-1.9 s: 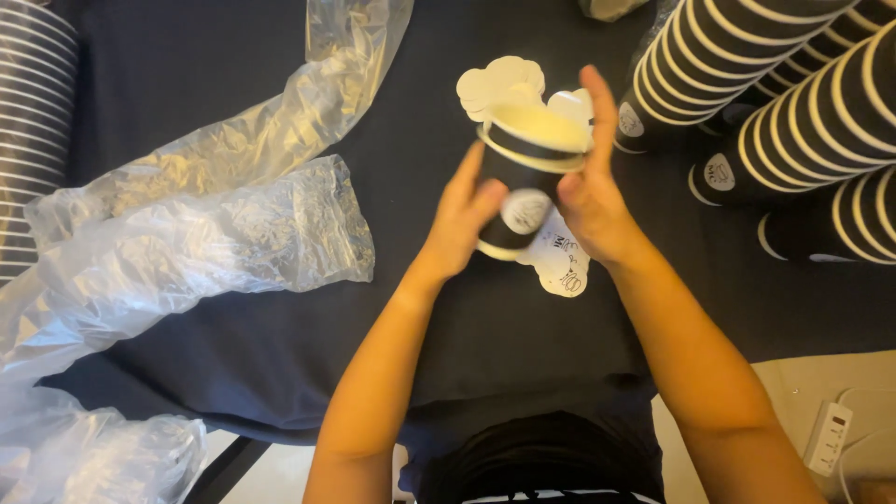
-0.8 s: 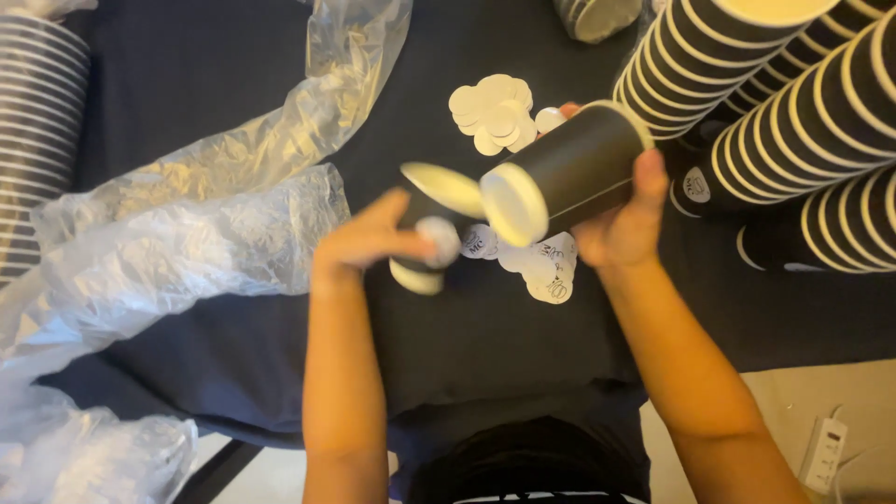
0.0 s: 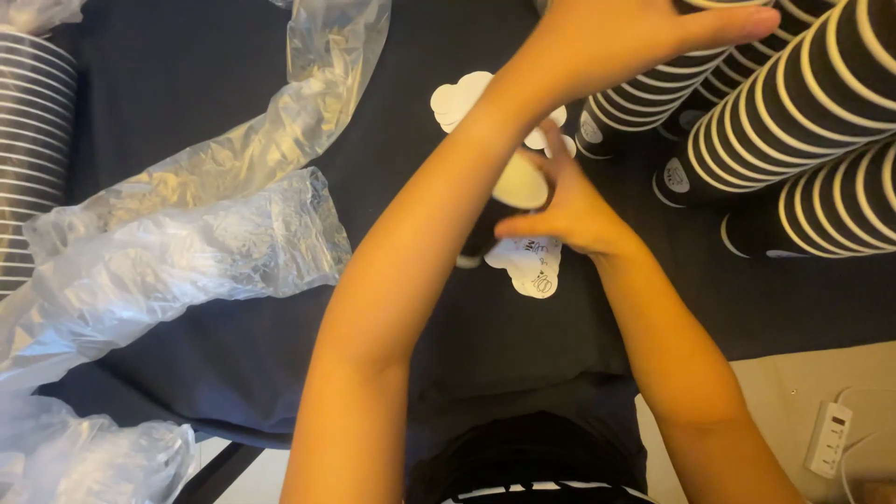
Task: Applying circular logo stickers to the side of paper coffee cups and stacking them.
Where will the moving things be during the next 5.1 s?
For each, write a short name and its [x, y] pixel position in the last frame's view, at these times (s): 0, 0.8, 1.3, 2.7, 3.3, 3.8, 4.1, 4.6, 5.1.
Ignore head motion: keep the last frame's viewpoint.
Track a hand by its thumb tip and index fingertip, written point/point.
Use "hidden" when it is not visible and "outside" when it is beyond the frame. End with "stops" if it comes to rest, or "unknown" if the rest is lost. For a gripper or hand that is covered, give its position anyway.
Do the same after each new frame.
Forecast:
black paper cup: [510, 199] [444, 141] [424, 126] stops
round logo sticker: hidden [519, 197] hidden [488, 159] stops
left hand: [767, 10]/[750, 13] [481, 181]/[426, 115] [490, 183]/[403, 101] [488, 176]/[485, 161] [493, 184]/[490, 170] stops
right hand: [500, 230]/[535, 108] [502, 215]/[501, 190] [497, 221]/[498, 197] [507, 168]/[504, 159] [506, 176]/[507, 170] [500, 176]/[503, 169] [501, 178]/[505, 167] [496, 177]/[497, 168] [496, 176]/[497, 167]

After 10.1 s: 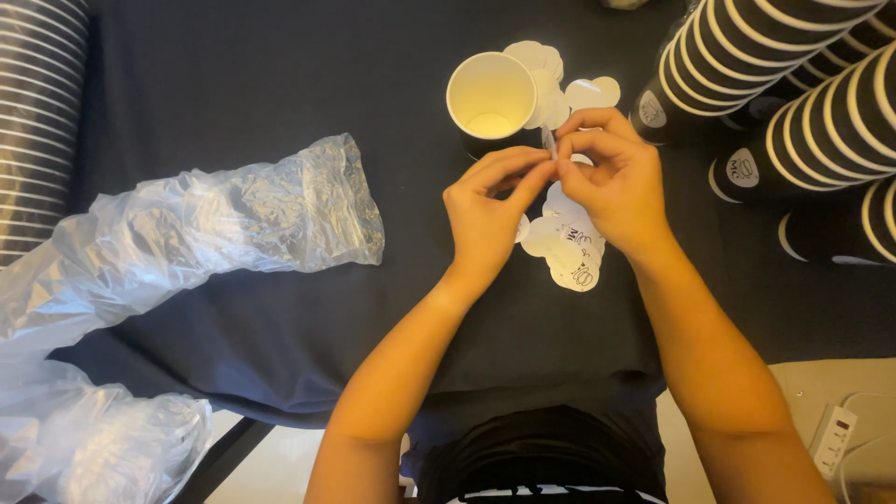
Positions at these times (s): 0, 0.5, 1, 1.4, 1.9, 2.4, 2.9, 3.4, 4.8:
black paper cup: [491, 104] [491, 104] [491, 104] [491, 104] [491, 104] [505, 135] [515, 163] [515, 142] [528, 142]
round logo sticker: [549, 144] [551, 152] [533, 140] [482, 126] [543, 138] [579, 162] [580, 136] [585, 136] [539, 152]
white round backing paper: hidden hidden [569, 131] [585, 87] hidden hidden hidden hidden hidden
left hand: [557, 163]/[548, 152] [546, 162]/[545, 153] [513, 152]/[516, 149] [462, 144]/[464, 142] [548, 164]/[474, 127] [494, 123]/[497, 96] [471, 149]/[520, 133] [503, 135]/[512, 109] [508, 140]/[523, 110]
right hand: [558, 161]/[562, 160] [559, 161]/[561, 162] [586, 131]/[616, 116] [573, 82]/[564, 69] [559, 141]/[560, 134] [574, 156]/[577, 138] [570, 145]/[614, 108] [593, 141]/[602, 149] [547, 157]/[570, 168]

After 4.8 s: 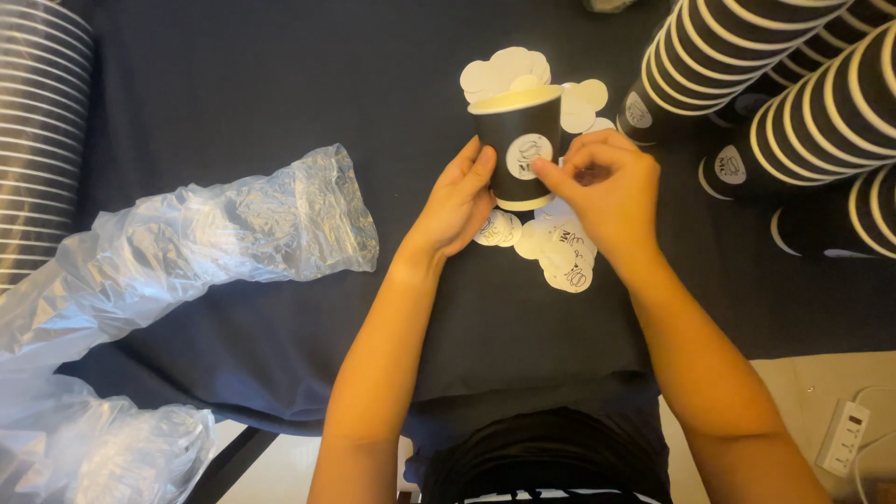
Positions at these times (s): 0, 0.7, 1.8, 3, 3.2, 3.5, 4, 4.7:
black paper cup: [519, 147] [535, 155] [575, 24] outside stops
round logo sticker: [529, 157] [540, 178] hidden hidden hidden hidden hidden hidden
pile of round logo stickers: [553, 245] [553, 245] [553, 245] [550, 218] [552, 219] [554, 216] [554, 210] [551, 207]
left hand: [497, 147]/[512, 116] [509, 155]/[523, 117] [658, 82]/outside [520, 245]/[498, 181] [529, 253]/[509, 192] [545, 245]/[543, 190] [558, 246]/[555, 208] [558, 263]/[525, 179]
right hand: [537, 161]/[560, 171] [513, 188]/[584, 89] [584, 190]/[581, 160] [563, 222]/[570, 159] [574, 264]/[575, 175] [557, 256]/[559, 187] [560, 196]/[551, 156] [590, 193]/[569, 187]

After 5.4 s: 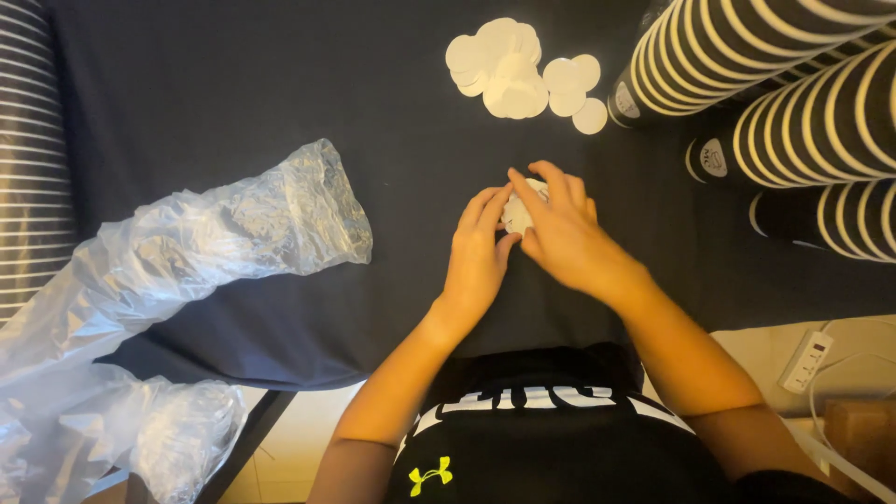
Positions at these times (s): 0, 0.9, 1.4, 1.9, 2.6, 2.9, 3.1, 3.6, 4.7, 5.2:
pile of round logo stickers: [522, 209] [544, 210] stops
pile of white backing papers: [504, 69] [525, 79] [476, 92] [467, 98] [444, 106] [445, 112] [451, 119] [462, 120] [461, 132] [477, 138]
round logo sticker: hidden hidden hidden hidden hidden hidden hidden [477, 149] [554, 181] hidden
left hand: [514, 234]/[508, 181] [514, 102]/[512, 76] [446, 82]/[448, 59] [443, 92]/[432, 50] [429, 87]/[441, 71] [430, 96]/[442, 76] [434, 104]/[446, 82] [454, 113]/[456, 93] [443, 122]/[436, 98] [461, 128]/[464, 109]
right hand: [529, 236]/[514, 176] [546, 115]/[559, 57] [527, 108]/[510, 72] [502, 130]/[495, 79] [468, 133]/[461, 113] [479, 122]/[467, 114] [497, 128]/[483, 134] [513, 132]/[496, 138] [566, 180]/[564, 157] [520, 149]/[497, 148]

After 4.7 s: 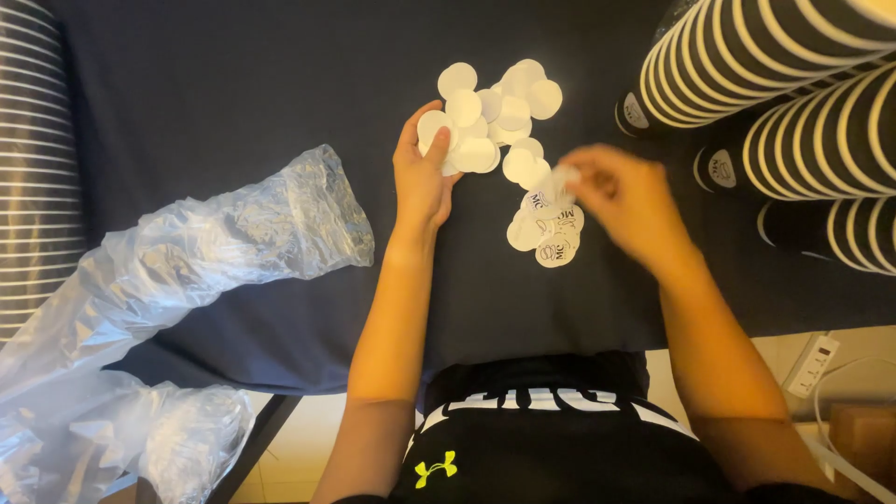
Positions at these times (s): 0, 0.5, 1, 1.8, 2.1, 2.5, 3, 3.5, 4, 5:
pile of white backing papers: [462, 137] [478, 145] [483, 151] [467, 147] [464, 155] [443, 157] [446, 152] [479, 139] [442, 145] [479, 103]
left hand: [444, 127]/[436, 103] [462, 134]/[466, 113] [475, 143]/[478, 121] [464, 125]/[471, 122] [452, 132]/[462, 127] [437, 120]/[444, 139] [435, 125]/[454, 126] [461, 132]/[471, 132] [468, 133]/[458, 121] [528, 146]/[504, 75]
right hand: [569, 185]/[567, 162] [522, 156]/[498, 156] [520, 147]/[528, 111] [524, 131]/[524, 101] [534, 141]/[526, 110] [529, 149]/[520, 114] [521, 143]/[521, 109] [471, 162]/[461, 131] [512, 179]/[494, 105] [526, 107]/[502, 88]

